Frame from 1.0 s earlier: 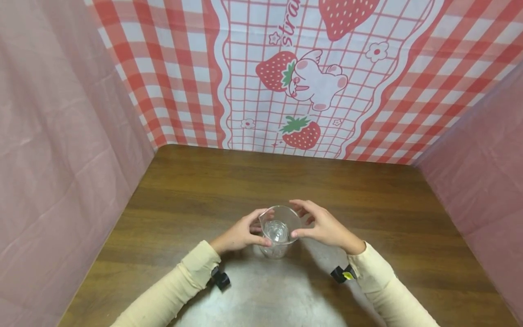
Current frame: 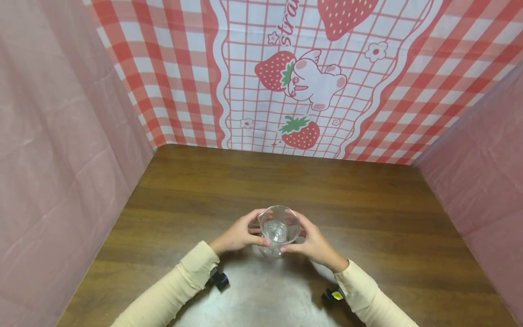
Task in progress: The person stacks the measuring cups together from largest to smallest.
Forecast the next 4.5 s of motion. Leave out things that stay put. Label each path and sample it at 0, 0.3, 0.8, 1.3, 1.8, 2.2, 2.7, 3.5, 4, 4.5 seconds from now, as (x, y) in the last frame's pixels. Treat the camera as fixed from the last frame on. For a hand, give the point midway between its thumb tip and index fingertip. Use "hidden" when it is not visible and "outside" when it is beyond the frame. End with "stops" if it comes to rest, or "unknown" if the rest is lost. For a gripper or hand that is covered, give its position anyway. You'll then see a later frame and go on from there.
stack of clear measuring cups: (279, 231) (278, 230) (279, 231) (278, 231) (277, 217) (279, 204) stops
left hand: (276, 226) (276, 226) (276, 226) (277, 225) (276, 213) (277, 200) stops
right hand: (287, 228) (287, 228) (287, 228) (287, 228) (287, 215) (289, 202) stops

